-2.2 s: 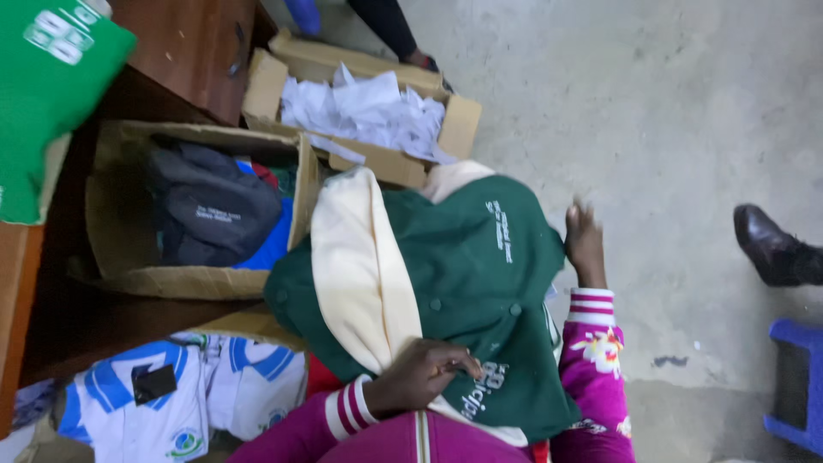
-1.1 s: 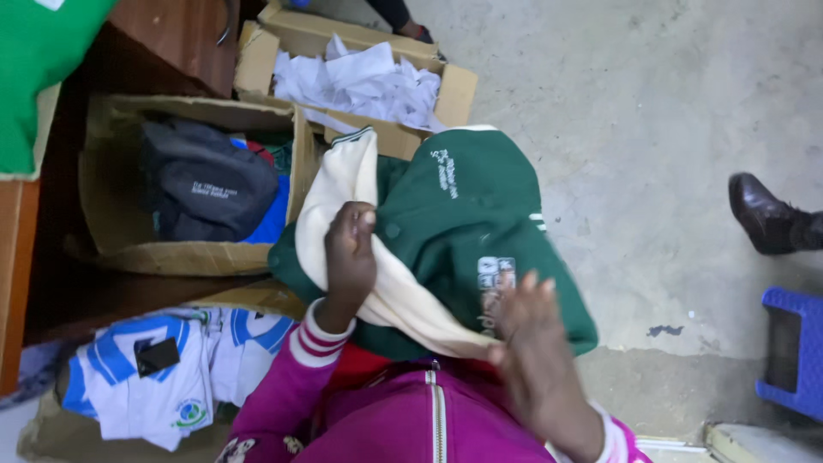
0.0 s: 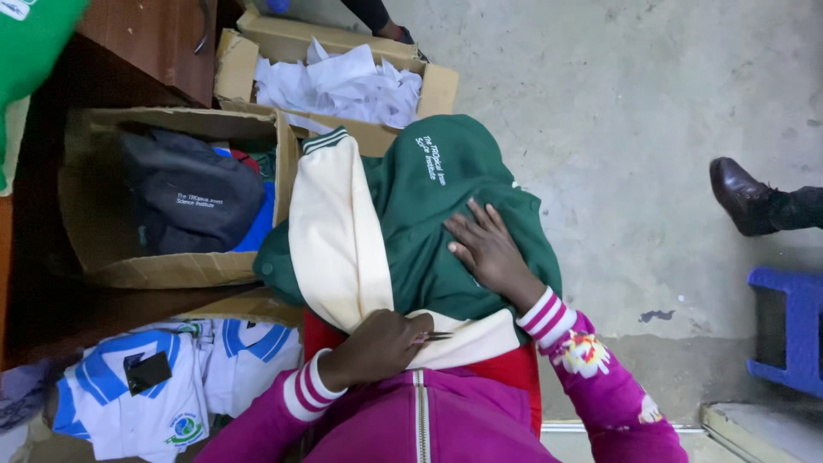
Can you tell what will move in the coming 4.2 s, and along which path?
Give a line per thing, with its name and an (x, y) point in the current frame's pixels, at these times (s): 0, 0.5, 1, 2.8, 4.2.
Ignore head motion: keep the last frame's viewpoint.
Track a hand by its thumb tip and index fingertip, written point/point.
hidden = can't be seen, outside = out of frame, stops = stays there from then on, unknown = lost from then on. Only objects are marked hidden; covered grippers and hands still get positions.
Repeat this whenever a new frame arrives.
green and cream varsity jacket: (411, 244) (414, 244) (414, 248) (396, 256) (401, 259)
pink-handled thread snips: (435, 336) (423, 322) (453, 343) hidden hidden
left hand: (434, 347)/(424, 343) (425, 333)/(437, 323) (444, 345)/(476, 346) unknown
right hand: (453, 254)/(447, 229) (471, 206)/(481, 206) (519, 284)/(497, 251) (486, 291)/(466, 241) (498, 304)/(471, 250)

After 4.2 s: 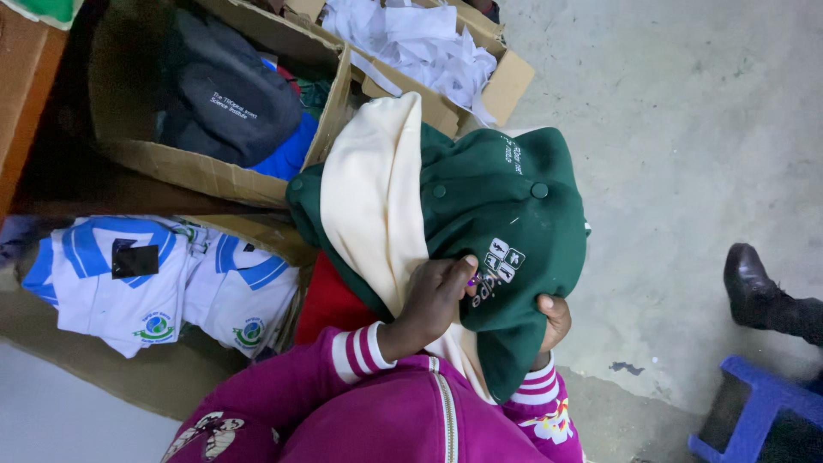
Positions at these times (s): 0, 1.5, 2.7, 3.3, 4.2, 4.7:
green and cream varsity jacket: (450, 238) (448, 236) (445, 230) (451, 233) (438, 222) (446, 224)
purple lighter: (471, 282) (471, 280) (484, 270) (483, 274) (587, 308) (481, 312)
left hand: (474, 264)/(473, 300) (468, 267)/(460, 300) (487, 258)/(468, 292) (482, 266)/(469, 298) (572, 285)/(584, 264) (491, 334)/(487, 331)
right hand: (535, 315)/(525, 253) (542, 323)/(527, 258) (520, 314)/(497, 243) (516, 295)/(498, 248) (539, 290)/(522, 247) (522, 282)/(506, 242)

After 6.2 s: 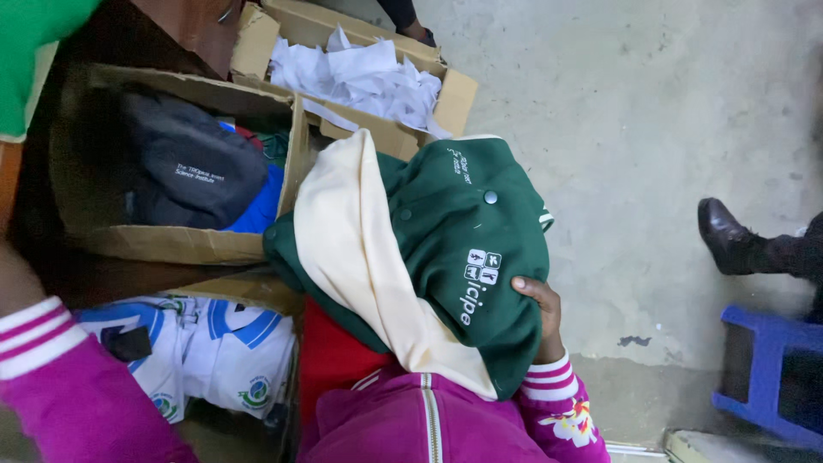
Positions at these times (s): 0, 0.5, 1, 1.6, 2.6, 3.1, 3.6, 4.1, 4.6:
pink-handled thread snips: hidden (452, 294) (480, 274) (488, 270) (488, 270) (491, 272) (488, 274) (493, 272) (500, 270)
right hand: (510, 278)/(486, 241) (519, 295)/(497, 263) (516, 296)/(495, 257) (514, 293)/(496, 254) (514, 296)/(487, 265) (512, 297)/(489, 262) stops

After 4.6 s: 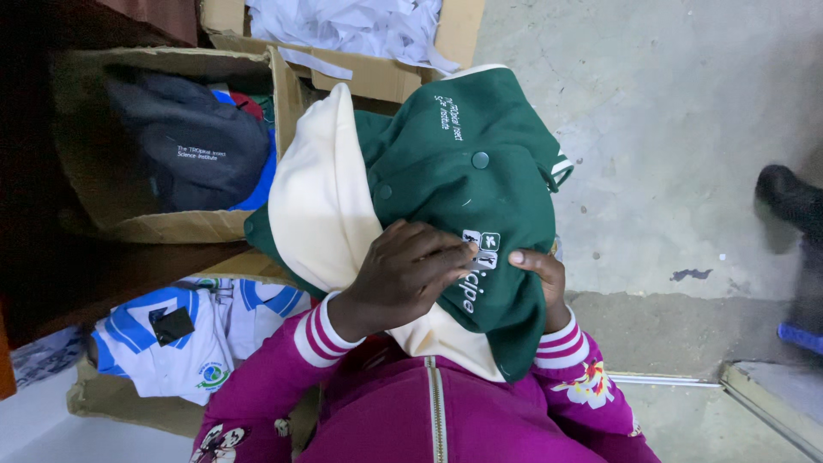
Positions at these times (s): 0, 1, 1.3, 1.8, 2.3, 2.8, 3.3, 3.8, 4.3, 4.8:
green and cream varsity jacket: (414, 215) (413, 215) (415, 215) (416, 214) (416, 216) (420, 225) (418, 194) (398, 230) (427, 239) (438, 223)
pink-handled thread snips: (468, 258) (470, 260) (477, 257) (474, 257) (481, 259) (339, 189) (328, 255) (445, 286) (386, 215) (324, 141)
left hand: (469, 276)/(478, 263) (467, 277)/(476, 268) (469, 267)/(474, 267) (470, 269)/(480, 266) (475, 265)/(486, 261) (358, 215)/(347, 197) (336, 269)/(344, 240) (466, 349)/(456, 323) (407, 202)/(411, 219) (364, 139)/(358, 142)
right hand: (512, 265)/(488, 219) (514, 265)/(480, 231) (517, 261)/(477, 225) (516, 263)/(478, 229) (519, 260)/(485, 227) (502, 327)/(537, 255) (577, 163)/(587, 139) (488, 87)/(481, 31) (490, 287)/(509, 302) (519, 291)/(564, 303)

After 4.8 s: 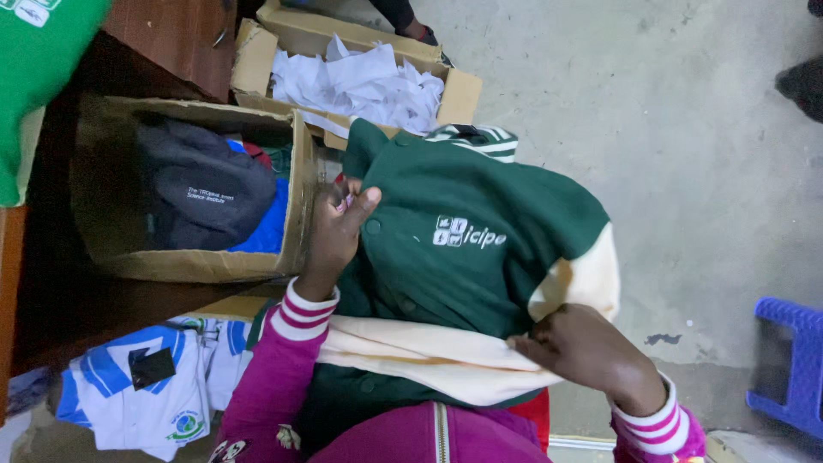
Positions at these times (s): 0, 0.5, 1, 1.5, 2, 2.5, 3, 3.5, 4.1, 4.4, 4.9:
green and cream varsity jacket: (444, 277) (439, 275) (439, 274) (446, 285) (439, 276) (445, 273) (436, 276) (440, 272) (442, 277) (432, 285) (464, 284)
pink-handled thread snips: (347, 199) (475, 284) (454, 289) (421, 253) (480, 233) (467, 292) (463, 297) (459, 287) outside (111, 172) (263, 276)
folded green polo shirt: (36, 67) (36, 67) (36, 67) (36, 67) (36, 67) (36, 67) (36, 67) (36, 67) outside outside (326, 175)
left hand: (383, 200)/(375, 202) (468, 281)/(480, 276) (462, 293)/(482, 277) (437, 262)/(460, 265) (493, 243)/(497, 237) (460, 288)/(488, 281) (463, 293)/(487, 289) (456, 282)/(482, 276) (56, 124)/outside outside (333, 289)/(341, 258)
right hand: (515, 342)/(554, 355) (534, 259)/(524, 199) (484, 253)/(481, 218) (475, 244)/(492, 190) (486, 265)/(517, 206) (487, 281)/(524, 211) (508, 218)/(515, 215) (506, 210)/(514, 205) (533, 234)/(534, 224) (488, 254)/(482, 247) (518, 274)/(452, 281)

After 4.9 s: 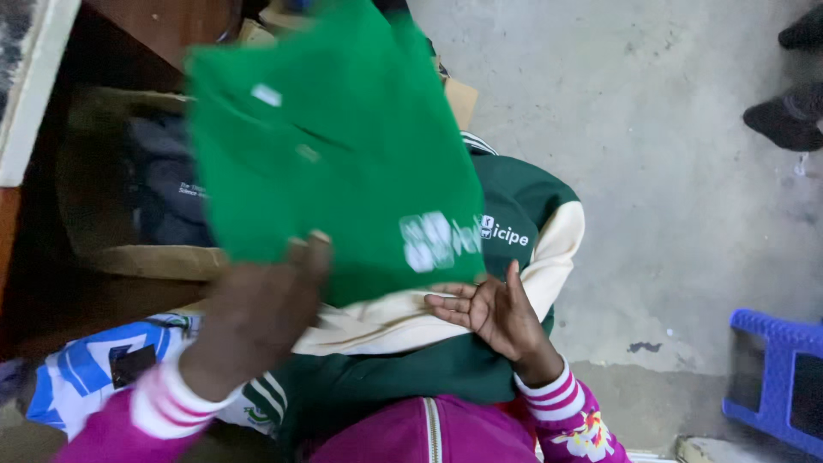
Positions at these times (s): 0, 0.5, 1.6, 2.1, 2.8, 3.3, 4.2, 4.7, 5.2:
pink-handled thread snips: (263, 265) (380, 352) (319, 340) (452, 334) (449, 332) (458, 342) (455, 351) (453, 347) (456, 416)
folded green polo shirt: (337, 161) (417, 259) (397, 270) (393, 263) (393, 257) (393, 260) (390, 266) (387, 268) (388, 272)
left hand: (332, 280)/(342, 250) (382, 342)/(402, 314) (347, 357)/(365, 333) (435, 338)/(474, 317) (433, 336)/(475, 312) (451, 338)/(484, 315) (442, 351)/(453, 345) (440, 353)/(455, 342) (452, 398)/(455, 396)
right hand: (514, 270)/(449, 277) (464, 360)/(476, 300) (455, 330)/(442, 313) (489, 284)/(482, 256) (486, 290)/(478, 274) stops

